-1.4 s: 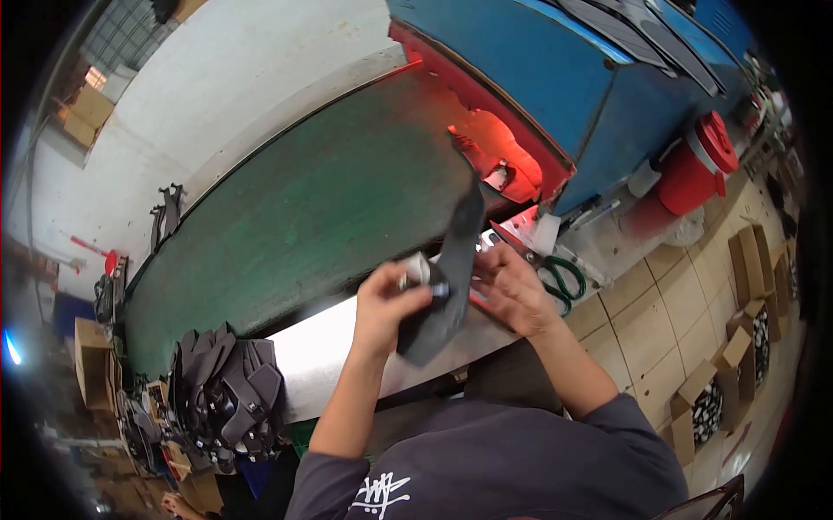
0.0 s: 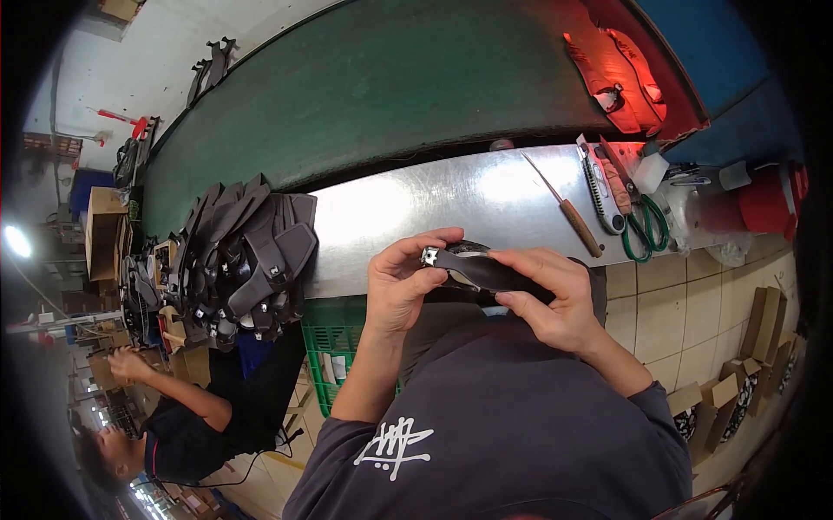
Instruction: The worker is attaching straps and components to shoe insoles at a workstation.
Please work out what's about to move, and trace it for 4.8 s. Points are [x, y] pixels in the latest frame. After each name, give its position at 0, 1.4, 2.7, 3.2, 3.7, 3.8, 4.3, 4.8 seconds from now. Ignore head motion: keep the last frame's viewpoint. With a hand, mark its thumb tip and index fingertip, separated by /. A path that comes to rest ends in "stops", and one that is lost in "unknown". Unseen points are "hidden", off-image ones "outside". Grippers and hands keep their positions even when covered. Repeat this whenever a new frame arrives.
black shoe sole: [501, 276] [543, 279] [519, 284] [514, 282] [532, 277] [533, 280] [528, 289] [463, 265]
black shoe heel with metal tip: [442, 257] [462, 276] [461, 270] [457, 270] [451, 292] [453, 293] [458, 302] [394, 285]
left hand: [442, 277]/[439, 242] [449, 292]/[464, 257] [457, 281]/[469, 248] [452, 271]/[469, 246] [448, 257]/[466, 260] [450, 262]/[468, 269] [469, 279]/[473, 279] [400, 253]/[408, 249]
right hand: [506, 297]/[499, 255] [498, 295]/[488, 263] [493, 305]/[490, 284] [492, 306]/[490, 289] [489, 290]/[496, 280] [487, 291]/[496, 283] [490, 290]/[497, 282] [504, 223]/[500, 204]

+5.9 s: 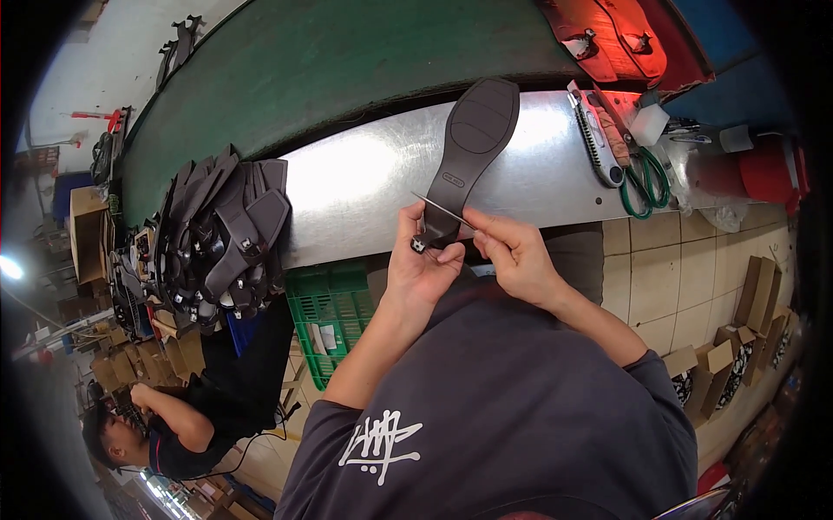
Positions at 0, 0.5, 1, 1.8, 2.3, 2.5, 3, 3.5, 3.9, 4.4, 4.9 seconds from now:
black shoe sole: [469, 153] [460, 146] [472, 153] [361, 141] [385, 152] [432, 155] [447, 149] [168, 183] [158, 253] [155, 244] [155, 244]
black shoe heel with metal tip: [427, 239] [415, 231] [408, 240] [418, 231] [422, 231] [429, 235] [462, 249] [194, 244] [177, 281] stops
wooden-handled awl: [471, 225] [456, 251] [465, 237] [455, 233] [441, 277] [458, 234] [443, 225] [532, 147] [525, 148] [526, 152] [445, 251]
black shoe sole with heel: hidden hidden hidden hidden hidden hidden hidden [315, 348] [315, 348] [339, 329] [294, 280]
left hand: [419, 200]/[430, 206] [362, 192]/[414, 192] [345, 202]/[406, 208] [376, 184]/[410, 194] [377, 183]/[414, 196] [382, 185]/[432, 197] [432, 197]/[441, 186] [171, 216]/[171, 209] [156, 277]/[145, 282] [380, 339]/[373, 323] [310, 264]/[290, 272]
right hand: [482, 234]/[465, 205] [461, 256]/[450, 211] [471, 244]/[459, 234] [465, 239]/[469, 240] [452, 284]/[458, 283] [464, 248]/[456, 228] [436, 232]/[422, 205] [551, 153]/[538, 137] [547, 150]/[537, 134] [544, 153]/[534, 137] [444, 268]/[430, 239]

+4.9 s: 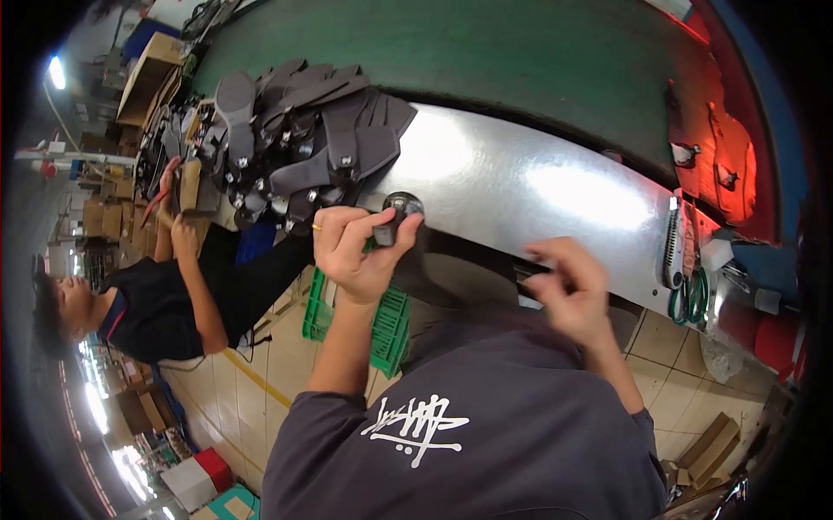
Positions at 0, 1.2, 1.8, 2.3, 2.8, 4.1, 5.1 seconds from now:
wooden-handled awl: [553, 266] [579, 263] [630, 224] [631, 236] stops
black shoe sole with heel: [401, 221] [534, 258] [531, 235] [528, 279] [510, 292] [515, 308] [514, 310]
utility knife: [674, 243] [674, 243] [674, 243] [669, 225] [617, 265] [555, 310] [554, 312]
left hand: [407, 215]/[389, 212] [549, 253]/[540, 205] [526, 241]/[522, 175] [514, 294]/[531, 255] [531, 315]/[523, 287] [534, 332]/[530, 303] [529, 333]/[527, 304]
right hand: [531, 281]/[534, 251] [537, 279]/[542, 266] [616, 216]/[623, 197] [661, 224]/[678, 206] [608, 283]/[612, 241] [549, 326]/[545, 284] [551, 326]/[540, 289]

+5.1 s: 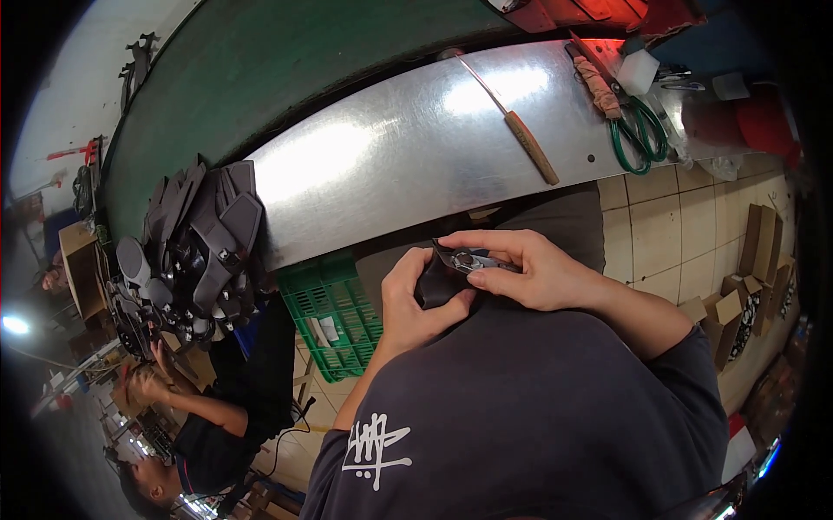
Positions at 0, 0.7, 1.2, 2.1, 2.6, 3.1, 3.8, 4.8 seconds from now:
black shoe sole with heel: [440, 279] [436, 286] [433, 290] [433, 283] [423, 266] [426, 265] [439, 272] [442, 271]
utility knife: [476, 261] [475, 266] [474, 270] [489, 250] [561, 96] [557, 95] [490, 252] [477, 255]
left hand: [469, 293]/[451, 265] [465, 298]/[449, 272] [463, 308]/[447, 288] [467, 289]/[454, 269] [454, 270]/[445, 254] [459, 272]/[447, 254] [478, 287]/[462, 253] [475, 282]/[460, 259]
right hand: [477, 281]/[447, 247] [478, 281]/[443, 246] [481, 288]/[445, 258] [472, 268]/[441, 240] [553, 106]/[547, 66] [551, 97]/[544, 64] [490, 274]/[454, 232] [483, 271]/[450, 231]

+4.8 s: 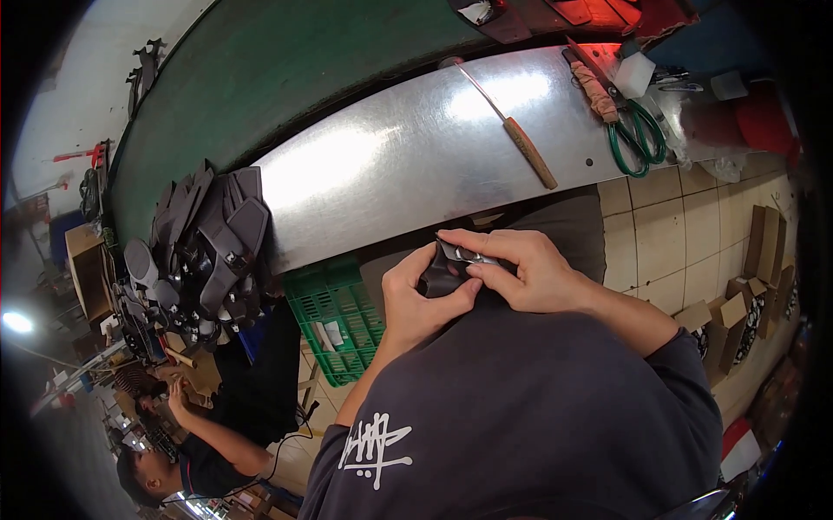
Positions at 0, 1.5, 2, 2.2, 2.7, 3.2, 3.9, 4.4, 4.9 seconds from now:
black shoe sole with heel: [442, 273] [424, 250] [444, 250] [428, 257] [431, 257] [438, 257] [435, 250] [442, 243] [436, 234]
utility knife: [476, 257] [568, 105] [584, 108] stops
left hand: [475, 284]/[460, 262] [433, 241]/[410, 201] [483, 279]/[415, 196] [481, 279]/[408, 211] [485, 276]/[409, 206] [489, 269]/[420, 212] [484, 263]/[416, 202] [489, 257]/[425, 200] [425, 227]/[400, 192]
right hand: [482, 273]/[449, 234] [543, 110]/[542, 111] [441, 223]/[416, 186] [424, 238]/[393, 203] [432, 227]/[399, 209] [434, 228]/[402, 212] [430, 227]/[400, 204] [435, 219]/[409, 206] [451, 167]/[425, 135]

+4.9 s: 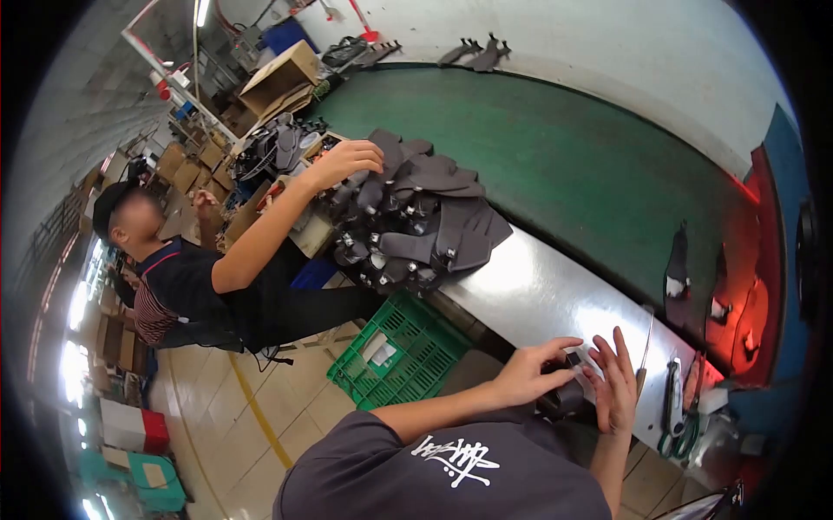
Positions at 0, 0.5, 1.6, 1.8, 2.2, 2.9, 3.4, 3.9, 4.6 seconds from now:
black shoe sole with heel: [569, 383] [372, 162] hidden hidden hidden hidden hidden hidden hidden
black shoe sole: [677, 277] [677, 277] [674, 236] [634, 277] [592, 320] [601, 333] [594, 374] [650, 364] [602, 382]
black shoe heel with metal tip: [677, 287] [677, 287] [669, 257] [634, 286] [589, 363] [584, 363] [568, 370] [564, 360] [564, 359]
left hand: [570, 375]/[578, 345] [373, 172]/[359, 169] [547, 348]/[556, 327] [574, 339]/[583, 295] [587, 361]/[603, 340] [586, 359]/[595, 348] [567, 359]/[577, 360] [563, 342]/[575, 342] [559, 353]/[569, 337]
right hand: [614, 362]/[613, 332] [613, 368]/[607, 351] [674, 259]/[680, 244] [643, 290]/[646, 269] [593, 364]/[589, 352] [596, 365]/[603, 350] [631, 338]/[623, 337] [661, 329]/[657, 332] [595, 401]/[614, 367]

